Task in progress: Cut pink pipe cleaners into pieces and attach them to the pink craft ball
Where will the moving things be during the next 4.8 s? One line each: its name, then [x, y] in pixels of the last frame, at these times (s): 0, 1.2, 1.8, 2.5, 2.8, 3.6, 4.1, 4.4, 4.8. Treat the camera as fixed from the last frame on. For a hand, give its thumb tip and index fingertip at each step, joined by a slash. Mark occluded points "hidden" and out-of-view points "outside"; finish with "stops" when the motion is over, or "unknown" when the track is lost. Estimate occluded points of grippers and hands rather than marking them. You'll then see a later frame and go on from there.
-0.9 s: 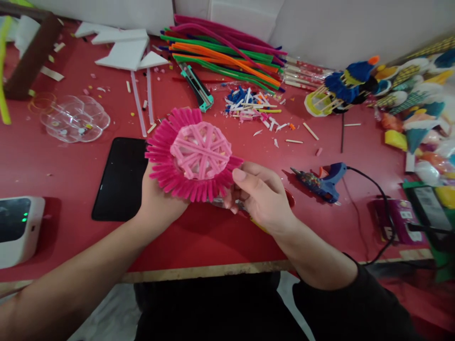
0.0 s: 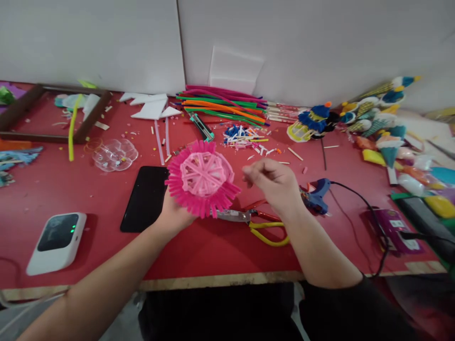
pink fringed craft ball: [203, 178] [226, 159] [219, 162] stops
pair of pink pipe cleaners: hidden hidden hidden [216, 90] [224, 74] [224, 58] [210, 200] [198, 226] [198, 228]
left hand: [195, 175]/[200, 174] [180, 177]/[177, 157] [166, 162]/[170, 152] [181, 179]/[183, 180] [182, 180]/[181, 179] [183, 182]/[182, 181] [167, 169]/[187, 166] [192, 178]/[205, 187] [218, 197]/[219, 216]
right hand: [242, 170]/[247, 178] [237, 173]/[236, 174] [232, 187]/[226, 182] [218, 103]/[220, 96] [215, 88]/[219, 79] [219, 66]/[221, 70] [178, 175]/[196, 210] [187, 223]/[203, 245] [221, 192]/[214, 192]

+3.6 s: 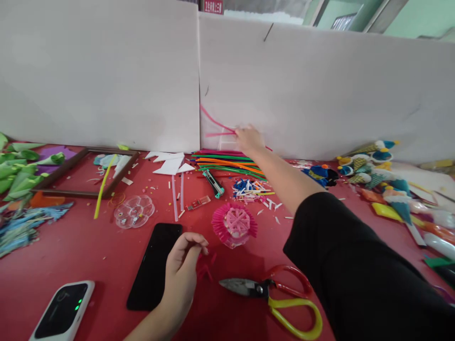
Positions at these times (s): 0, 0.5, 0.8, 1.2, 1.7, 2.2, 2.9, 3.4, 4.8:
pair of pink pipe cleaners: [236, 132] [237, 284] [222, 312] [222, 315] [238, 327] [220, 318] [212, 331] [209, 337] [229, 304]
left hand: [202, 245]/[202, 245] [195, 244]/[210, 234] [217, 253]/[226, 257] [242, 275]/[244, 296] [262, 309]/[272, 327] [253, 281]/[241, 282] [247, 271]/[244, 289] [248, 274]/[242, 304] [248, 278]/[249, 304]
right hand: [233, 137]/[233, 137] [210, 262]/[224, 297] [211, 307]/[228, 339] [246, 270]/[235, 262] [256, 262]/[250, 265] [248, 270]/[245, 260] [252, 268]/[240, 252] [250, 268]/[246, 257] [287, 235]/[288, 237]

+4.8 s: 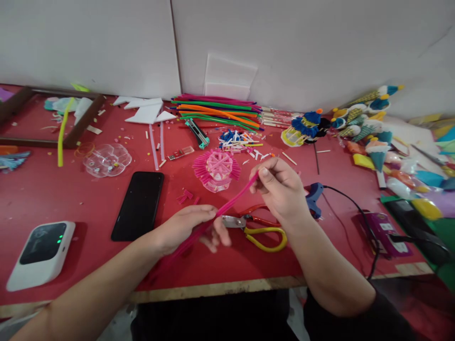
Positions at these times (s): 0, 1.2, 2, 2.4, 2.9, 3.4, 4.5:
pair of pink pipe cleaners: [199, 230] [195, 270] [177, 237] [180, 237] [184, 240] [187, 261] [185, 262]
scissors with red and yellow handles: [245, 224] [245, 224] [241, 222] [253, 214] [252, 210] stops
left hand: [220, 211]/[219, 230] [228, 226]/[227, 225] [182, 174]/[178, 174] [184, 175]/[184, 174] [195, 180]/[190, 180] [221, 207]/[218, 206] [228, 222]/[222, 224]
right hand: [259, 168]/[262, 174] [220, 198]/[212, 186] [213, 230]/[210, 215] [230, 198]/[228, 197] [206, 215]/[199, 214] [220, 197]/[221, 196] [220, 212]/[212, 210]

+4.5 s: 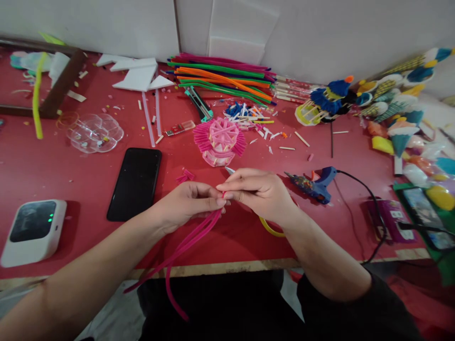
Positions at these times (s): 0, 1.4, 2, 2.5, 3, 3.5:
pair of pink pipe cleaners: [183, 246] [223, 47] [130, 190] [178, 153] [175, 151] [183, 88]
left hand: [231, 205]/[224, 207] [223, 193]/[227, 182] [218, 187]/[220, 186] [223, 186]/[217, 191] [225, 191]/[221, 197] [214, 194]/[214, 209]
right hand: [223, 195]/[214, 192] [286, 132]/[287, 142] [221, 187]/[223, 190] [221, 200]/[216, 202] [219, 199]/[225, 202] [216, 195]/[217, 191]

